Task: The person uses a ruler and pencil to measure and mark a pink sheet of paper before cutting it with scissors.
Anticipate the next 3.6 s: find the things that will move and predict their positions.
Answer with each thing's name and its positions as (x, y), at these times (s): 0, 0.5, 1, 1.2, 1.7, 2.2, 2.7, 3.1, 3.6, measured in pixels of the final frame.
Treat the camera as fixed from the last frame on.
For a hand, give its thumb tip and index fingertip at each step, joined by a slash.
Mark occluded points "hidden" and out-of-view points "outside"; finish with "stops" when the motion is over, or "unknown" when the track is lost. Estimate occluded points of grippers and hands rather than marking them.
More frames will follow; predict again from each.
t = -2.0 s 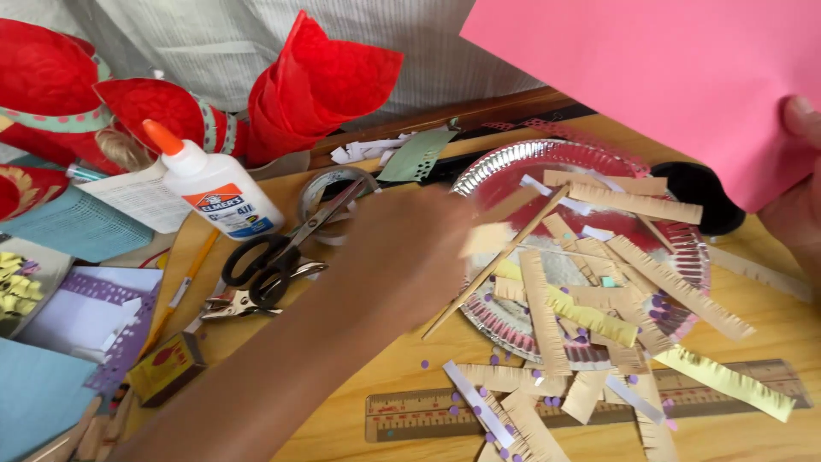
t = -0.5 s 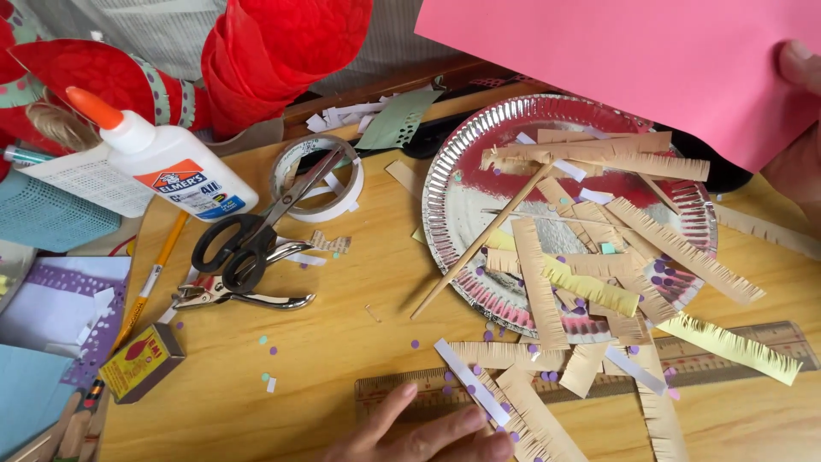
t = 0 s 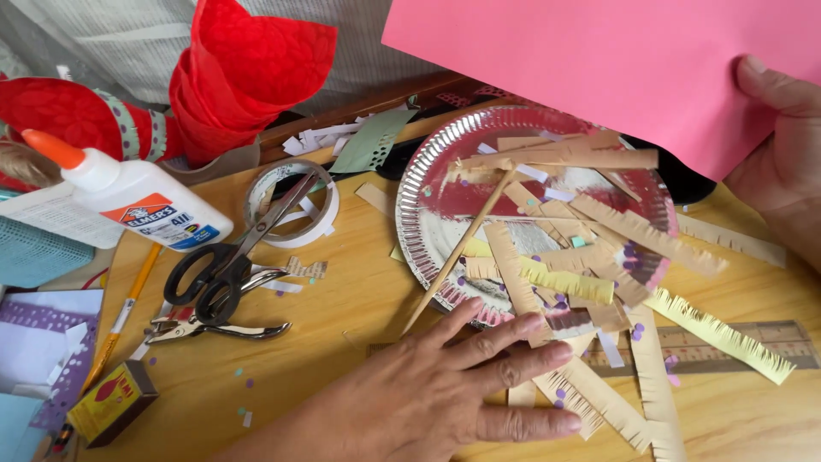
pink sheet of paper: (616, 54) (614, 50) (604, 55) (551, 80) (553, 67) (556, 61) (558, 56) (534, 49) (528, 47)
transparent ruler: (597, 354) (637, 287) (641, 283) (641, 283) (652, 285) (667, 282) (640, 311) (609, 249) (634, 223)
silver paper plate: (535, 218) (552, 168) (553, 187) stops
pile of fringed paper strips: (584, 353) (625, 294) (612, 283) stops
left hand: outside/(576, 420) (558, 422)/(619, 329) (432, 255)/(435, 167) (221, 117)/(243, 63) (452, 306)/(454, 310) (473, 288)/(473, 295) (445, 284)/(459, 278) (465, 308)/(413, 287) (455, 306)/(424, 299)
right hand: (742, 67)/(731, 45) (746, 55)/(733, 40) (737, 52)/(710, 40) (729, 61)/(700, 47) (709, 82)/(694, 35) (710, 83)/(699, 33) (714, 81)/(704, 41) (703, 68)/(695, 27) (680, 78)/(667, 38)

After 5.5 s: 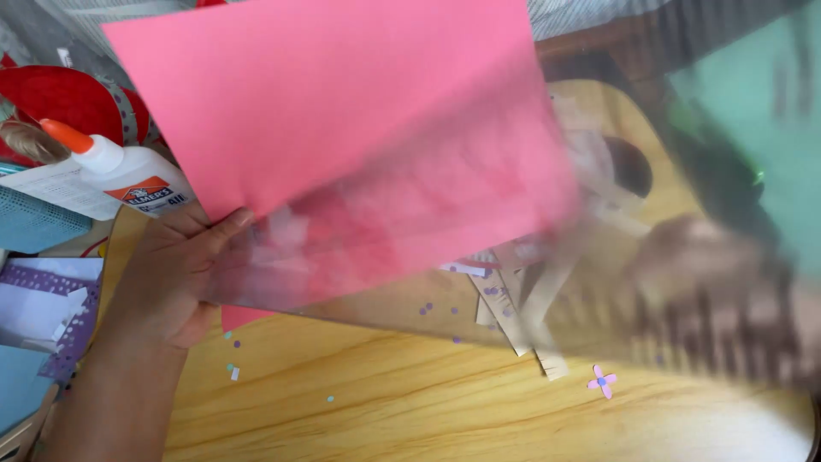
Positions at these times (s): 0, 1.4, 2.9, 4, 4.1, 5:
pink sheet of paper: (359, 148) (394, 177) (353, 197) (410, 267) (422, 268) (411, 250)
transparent ruler: (513, 244) (524, 291) (443, 365) (399, 334) (422, 316) (412, 352)
silver paper plate: hidden (542, 158) (507, 140) (454, 125) stops
pile of fringed paper strips: (526, 302) (559, 263) (525, 302) (567, 349) stops
left hand: (256, 219)/(270, 197) (287, 231)/(304, 217) (245, 264)/(269, 252) (240, 282)/(226, 247) (255, 298)/(235, 276) (305, 385)/(284, 342)
right hand: (759, 354)/(733, 334) (500, 434)/(416, 332) (535, 293)/(503, 160) (564, 245)/(527, 211) (565, 253)/(531, 220) (557, 227)/(536, 185)

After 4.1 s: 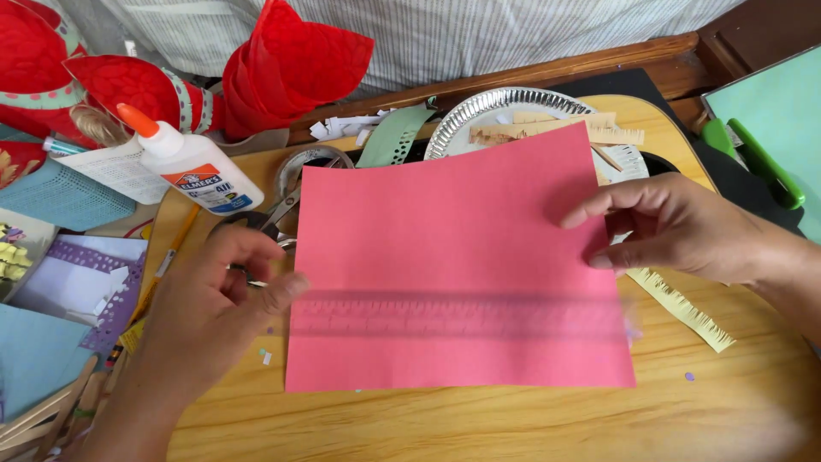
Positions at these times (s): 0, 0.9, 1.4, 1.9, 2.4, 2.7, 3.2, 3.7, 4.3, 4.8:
pink sheet of paper: (455, 269) (444, 251) (439, 247) stops
transparent ruler: (455, 316) (441, 351) (441, 358) (438, 360) (439, 361) (440, 361) (436, 365) stops
left hand: (298, 285)/(279, 263) (335, 376)/(317, 332) (332, 376)/(322, 336) (325, 381)/(329, 349) (324, 383)/(325, 354) (323, 383)/(326, 353) (322, 385)/(326, 355) (320, 388)/(326, 357) (315, 390)/(317, 355) (315, 388)/(315, 357)
right hand: (599, 264)/(566, 229) (593, 238)/(574, 196) (564, 259)/(560, 257) (570, 339)/(556, 341) (578, 365)/(542, 339) (583, 372)/(540, 336) (581, 351)/(543, 333) (582, 357)/(544, 330) (580, 359)/(545, 330) (581, 366)/(544, 331)

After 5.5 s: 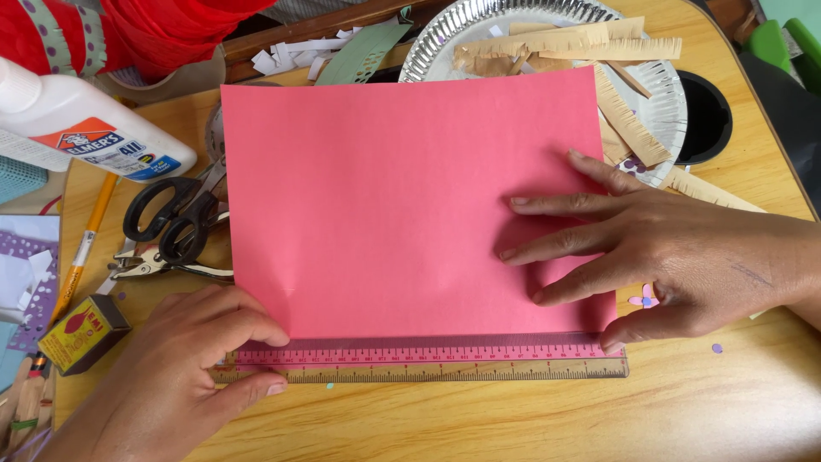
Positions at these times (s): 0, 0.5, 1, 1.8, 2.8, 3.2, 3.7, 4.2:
right hand: (598, 353)/(549, 312) (597, 336)/(552, 311) (599, 357)/(553, 315) (593, 340)/(550, 312) (596, 352)/(551, 312) (592, 346)/(551, 320) (598, 345)/(535, 345) (603, 342)/(540, 344)

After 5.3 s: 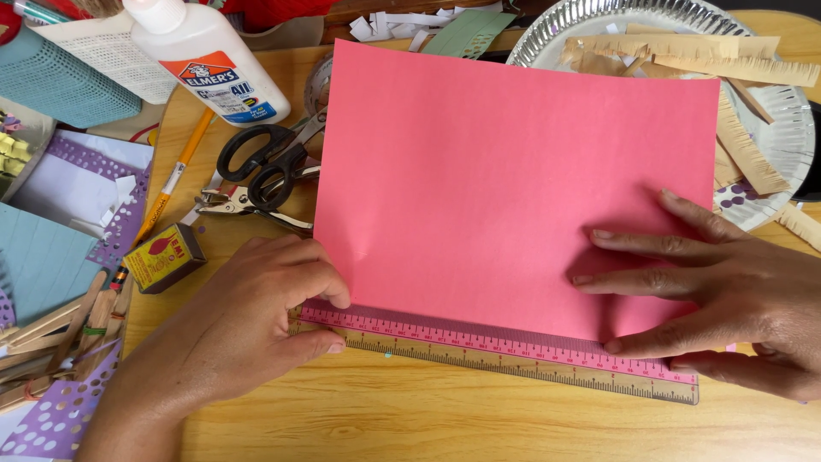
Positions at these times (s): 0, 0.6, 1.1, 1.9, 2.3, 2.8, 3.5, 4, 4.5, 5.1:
left hand: (342, 348)/(330, 320) (338, 348)/(330, 321) (342, 350)/(328, 321) (310, 313)/(303, 313) (293, 309)/(292, 313) (290, 311)/(293, 311) (288, 319)/(310, 315) (293, 318)/(343, 312) (299, 320)/(338, 327) (300, 319)/(341, 326)
right hand: (667, 360)/(606, 358) (672, 360)/(606, 358) (673, 358)/(607, 358) (657, 374)/(610, 357) (656, 375)/(611, 353) (657, 375)/(610, 353) (660, 370)/(613, 357) (661, 367)/(608, 360) (666, 375)/(590, 368) (644, 382)/(597, 381)

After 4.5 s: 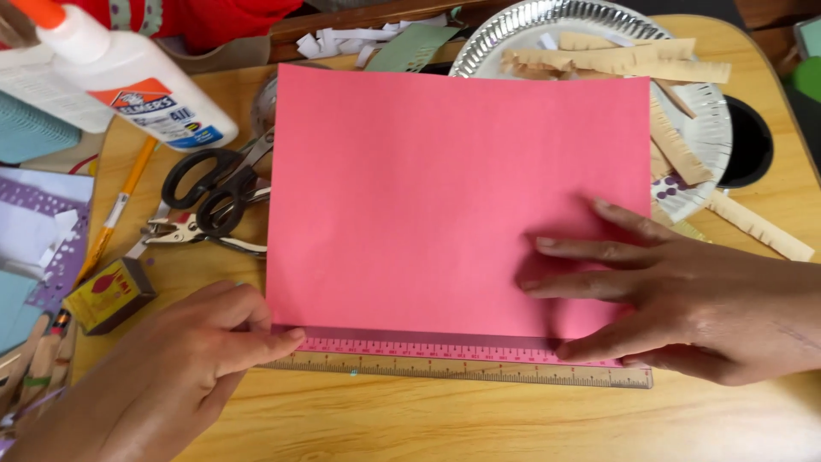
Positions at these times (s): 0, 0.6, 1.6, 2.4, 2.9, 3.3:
yellow pencil: (117, 210) (117, 210) (117, 210) (123, 202) outside (79, 234)
left hand: (262, 345)/(304, 348) (263, 344)/(307, 347) (267, 356)/(303, 355) (115, 219)/(111, 220) outside (178, 158)/(201, 165)
right hand: (622, 362)/(552, 363) (603, 371)/(561, 374) (551, 369)/(406, 405) (507, 402)/(414, 391) (542, 373)/(404, 404) (536, 383)/(397, 414)

